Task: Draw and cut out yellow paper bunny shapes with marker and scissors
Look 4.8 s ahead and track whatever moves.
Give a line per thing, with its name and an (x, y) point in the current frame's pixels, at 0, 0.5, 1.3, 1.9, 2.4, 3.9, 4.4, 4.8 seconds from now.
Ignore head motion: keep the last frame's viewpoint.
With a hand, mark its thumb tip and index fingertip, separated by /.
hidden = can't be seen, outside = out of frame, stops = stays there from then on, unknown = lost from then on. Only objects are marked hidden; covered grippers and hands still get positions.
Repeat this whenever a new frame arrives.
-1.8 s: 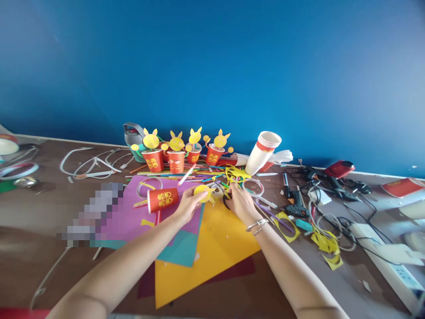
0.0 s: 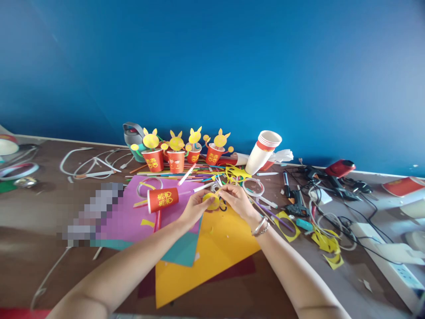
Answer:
left hand: (218, 197)/(215, 197) (217, 198)/(213, 197) (213, 194)/(211, 196) (213, 195)/(211, 195) (213, 195)/(212, 196) (213, 197)/(211, 199) (212, 197)/(211, 199) (210, 191)/(211, 192)
right hand: (218, 192)/(218, 196) (217, 193)/(217, 197) (217, 201)/(216, 197) (217, 197)/(219, 200) (218, 198)/(219, 200) (216, 195)/(221, 201) (216, 196)/(220, 201) (214, 199)/(220, 202)

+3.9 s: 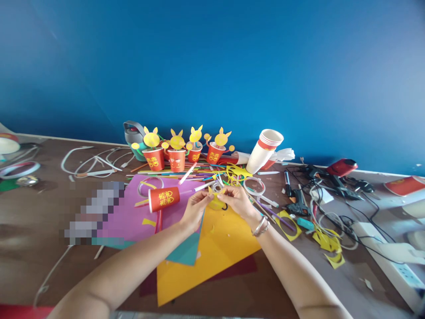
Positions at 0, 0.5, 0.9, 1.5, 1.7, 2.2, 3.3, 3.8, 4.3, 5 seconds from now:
yellow paper bunny cutout: (216, 201) (216, 200) (215, 193) (214, 186) (214, 186) (214, 186) (217, 182) (214, 185) (209, 183) (220, 200)
black-handled scissors: (224, 206) (224, 206) (224, 206) (224, 206) (224, 206) (224, 206) (224, 206) (224, 206) (225, 196) (235, 187)
left hand: (214, 196)/(212, 197) (213, 196)/(212, 198) (211, 190)/(212, 191) (213, 193)/(210, 197) (213, 193)/(210, 197) (213, 193)/(211, 196) (207, 189)/(207, 191) (209, 190)/(207, 191) (206, 188)/(203, 192) (215, 203)/(215, 203)
right hand: (217, 194)/(222, 200) (217, 195)/(222, 200) (215, 198)/(221, 201) (219, 190)/(221, 193) (219, 190)/(221, 193) (220, 190)/(222, 193) (222, 187)/(224, 192) (221, 188)/(222, 193) (226, 198)/(227, 189) (255, 190)/(254, 195)

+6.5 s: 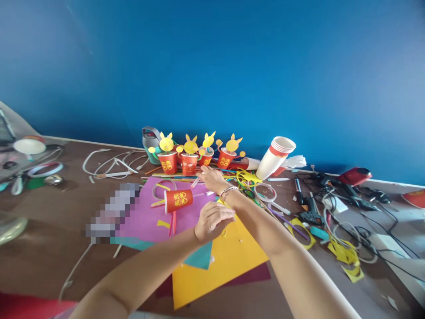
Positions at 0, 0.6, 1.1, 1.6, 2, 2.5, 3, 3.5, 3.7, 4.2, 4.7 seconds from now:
white marker pen: (197, 180) (237, 194) (241, 193) (246, 201) (253, 211) (252, 212) (252, 212) (253, 212) (251, 213) (259, 209) (259, 208)
left hand: (233, 218)/(235, 217) (227, 204)/(230, 191) (227, 202)/(229, 197) (226, 216)/(229, 213) (224, 216)/(229, 214) (225, 215)/(229, 214) (225, 215)/(229, 214) (224, 215)/(229, 213) (224, 215)/(230, 213) (224, 213)/(230, 209) (218, 211)/(228, 206)
right hand: (204, 177)/(198, 178) (226, 199)/(229, 200) (230, 198)/(231, 199) (244, 197)/(245, 201) (237, 206)/(246, 213) (236, 208)/(245, 215) (237, 209)/(246, 215) (237, 209)/(246, 215) (236, 210)/(245, 216) (245, 201)/(251, 209) (246, 200)/(251, 210)

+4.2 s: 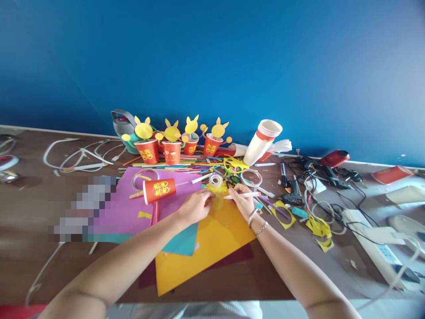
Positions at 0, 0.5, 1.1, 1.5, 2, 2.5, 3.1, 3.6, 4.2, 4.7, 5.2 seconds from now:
white marker pen: (242, 196) (243, 195) (241, 196) (240, 197) (236, 197) (231, 198) (227, 199) (231, 195) (228, 198) (226, 199) (230, 198)
right hand: (230, 189)/(236, 196) (230, 187)/(236, 196) (229, 188)/(235, 197) (225, 192)/(232, 196) (224, 191)/(229, 197) (221, 194)/(226, 199) (215, 198)/(221, 201) (221, 191)/(226, 198) (217, 196)/(223, 201) (215, 199)/(220, 202) (220, 194)/(227, 200)

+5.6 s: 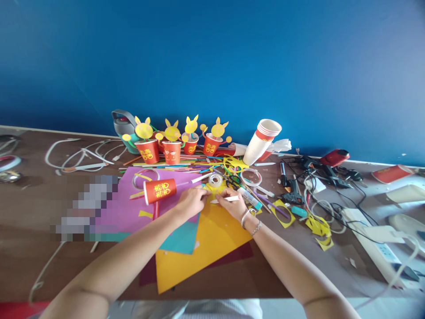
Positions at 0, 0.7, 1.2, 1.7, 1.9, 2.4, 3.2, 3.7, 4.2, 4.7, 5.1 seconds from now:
yellow paper bunny cutout: (212, 199) (212, 199) (212, 199) (212, 199) (212, 199) (212, 199) (212, 199) (212, 199) (216, 196) (218, 187) (218, 189)
white marker pen: (227, 199) (227, 200) (237, 190) (229, 200) (227, 204) (228, 209) (230, 175) stops
left hand: (207, 195)/(211, 193) (207, 195)/(212, 193) (206, 196)/(210, 186) (208, 203)/(218, 182) (208, 205)/(220, 184) (210, 206)/(221, 182) (211, 195)/(209, 189) (215, 201)/(205, 194) (213, 198)/(206, 194) (210, 187)/(207, 190) (211, 187)/(207, 190)
right hand: (216, 196)/(223, 202) (216, 197)/(223, 203) (232, 184)/(235, 191) (220, 195)/(225, 201) (216, 201)/(222, 205) (213, 205)/(219, 209) (233, 190)/(227, 178) (223, 194)/(223, 195) (224, 194)/(222, 196) (231, 187)/(227, 186) (233, 185)/(228, 186)

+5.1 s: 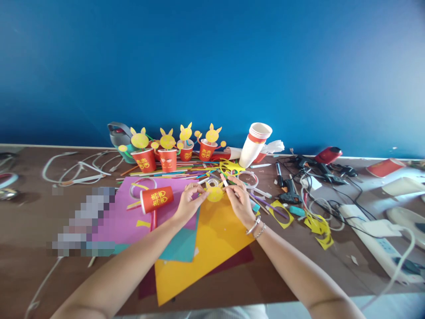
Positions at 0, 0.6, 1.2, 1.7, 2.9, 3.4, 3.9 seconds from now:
yellow paper bunny cutout: (214, 193) (211, 193) (211, 212) stops
yellow paper scrap: (213, 194) (213, 194) (213, 194) (211, 194) (205, 188) (202, 186) (216, 206)
left hand: (207, 192)/(205, 195) (206, 192)/(203, 195) (205, 203)/(204, 207) (205, 197)/(206, 194) (206, 190)/(205, 192) (204, 188)/(200, 189) (216, 209)/(218, 209)
right hand: (229, 189)/(225, 190) (230, 190)/(233, 192) (227, 190)/(223, 190) (227, 194)/(225, 194) (218, 188)/(217, 188) (234, 175)/(230, 175) (231, 186)/(228, 174)

